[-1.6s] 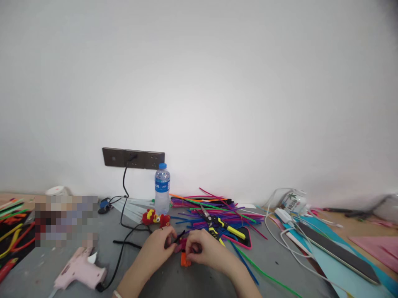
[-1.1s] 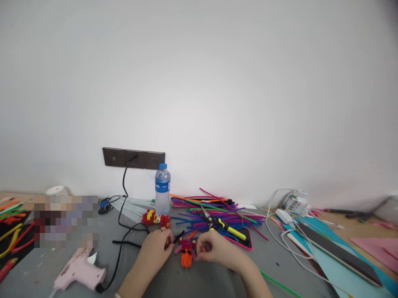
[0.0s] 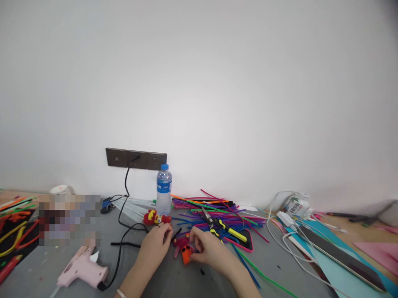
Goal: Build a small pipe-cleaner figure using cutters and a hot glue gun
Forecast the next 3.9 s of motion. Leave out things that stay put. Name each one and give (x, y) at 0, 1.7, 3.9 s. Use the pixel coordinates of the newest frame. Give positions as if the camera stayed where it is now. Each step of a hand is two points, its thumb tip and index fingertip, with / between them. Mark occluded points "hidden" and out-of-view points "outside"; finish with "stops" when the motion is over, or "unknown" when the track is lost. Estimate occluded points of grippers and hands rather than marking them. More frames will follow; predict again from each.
pink hot glue gun: (83, 267) (177, 198) (217, 269)
left hand: (169, 231)/(172, 237) (176, 227)/(176, 222) (179, 227)/(185, 227)
right hand: (194, 259)/(193, 247) (177, 207)/(171, 210) (217, 283)/(207, 292)

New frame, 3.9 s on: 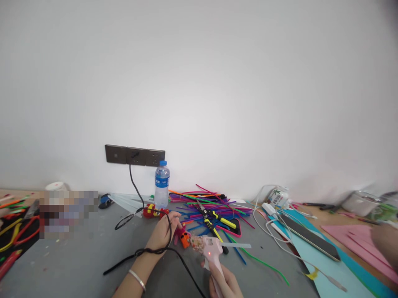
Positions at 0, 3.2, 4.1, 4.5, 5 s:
pink hot glue gun: (211, 251) (98, 245) stops
left hand: (178, 217)/(182, 217) (178, 217)/(177, 213) (178, 220)/(179, 225) (179, 226)/(182, 227) (181, 223)/(183, 227)
right hand: (212, 261)/(202, 271) (175, 221)/(170, 222) (187, 221)/(190, 219) (186, 219)/(187, 224) (189, 219)/(189, 221)

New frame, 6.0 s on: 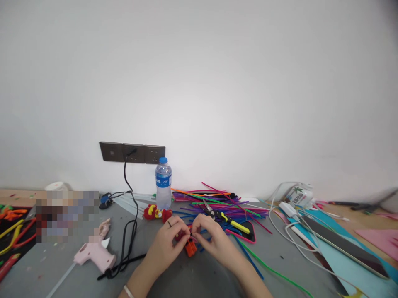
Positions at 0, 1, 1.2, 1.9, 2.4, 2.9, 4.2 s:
left hand: (186, 233)/(188, 239) (179, 235)/(186, 234) (179, 235)/(185, 234) (180, 234)/(185, 236) (183, 235)/(187, 236) (183, 236)/(187, 236) (176, 228)/(183, 231)
right hand: (195, 232)/(194, 236) (196, 243)/(194, 248) (197, 241)/(196, 245) (198, 243)/(195, 247) (198, 243)/(196, 248) (198, 243)/(196, 248) (202, 228)/(201, 234)

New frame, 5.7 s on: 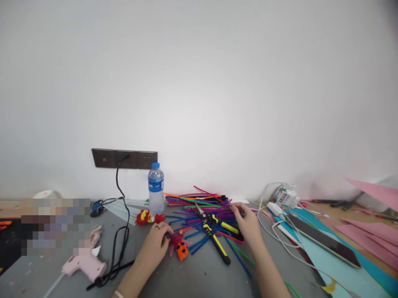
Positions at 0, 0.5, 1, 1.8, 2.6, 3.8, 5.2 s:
left hand: (162, 239)/(173, 237) (163, 238)/(175, 232) (164, 238)/(176, 231) (171, 232)/(177, 225) (170, 231)/(172, 215) (170, 231)/(173, 220) (171, 231)/(174, 221)
right hand: (233, 205)/(232, 209) (206, 215)/(203, 219) (189, 228)/(185, 232) (193, 224)/(188, 227) (189, 230)/(181, 227) (211, 212)/(203, 206) (207, 214)/(201, 211)

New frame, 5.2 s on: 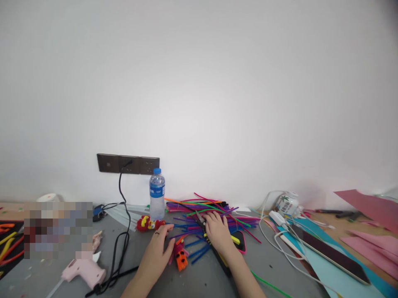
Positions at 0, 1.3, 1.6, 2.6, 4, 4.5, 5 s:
light pink pipe cleaner: hidden hidden hidden hidden (187, 227) (176, 202) (178, 204)
left hand: (171, 238)/(175, 227) (170, 238)/(171, 223) (170, 238)/(174, 228) (170, 239)/(175, 230) (167, 229)/(165, 234) (156, 219)/(152, 222) (158, 219)/(154, 223)
right hand: (208, 222)/(202, 218) (208, 219)/(205, 221) (209, 219)/(207, 222) (208, 221)/(202, 218) (199, 227)/(193, 227) (243, 227)/(245, 236) (240, 248)/(238, 230)

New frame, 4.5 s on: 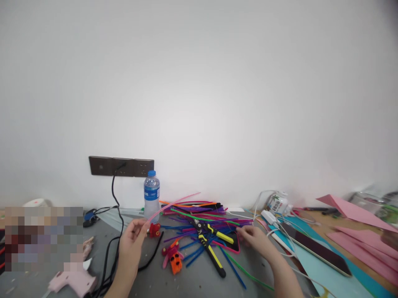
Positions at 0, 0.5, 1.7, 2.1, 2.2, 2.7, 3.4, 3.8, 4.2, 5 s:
light pink pipe cleaner: (170, 204) (172, 206) (174, 207) (174, 213) (174, 213) (197, 225) (196, 237) (184, 260) (174, 242) (169, 258)
phone in a bright pink case: (226, 240) (226, 239) (228, 209) (217, 214) stops
left hand: (150, 222)/(146, 225) (152, 222)/(148, 226) (153, 224)/(150, 228) (154, 224)/(151, 228) (155, 226)/(152, 230) (170, 238)/(167, 243) (160, 235)/(160, 230) (157, 224)/(152, 222) (169, 236)/(165, 233) (172, 243)/(162, 245)
right hand: (236, 227)/(239, 236) (234, 249)/(232, 230) (243, 215)/(244, 216) (230, 214)/(229, 215) (224, 214)/(221, 217) (192, 221)/(187, 238) (217, 210)/(214, 212) (198, 217)/(193, 220) (173, 242)/(167, 256) (167, 254)/(171, 287)

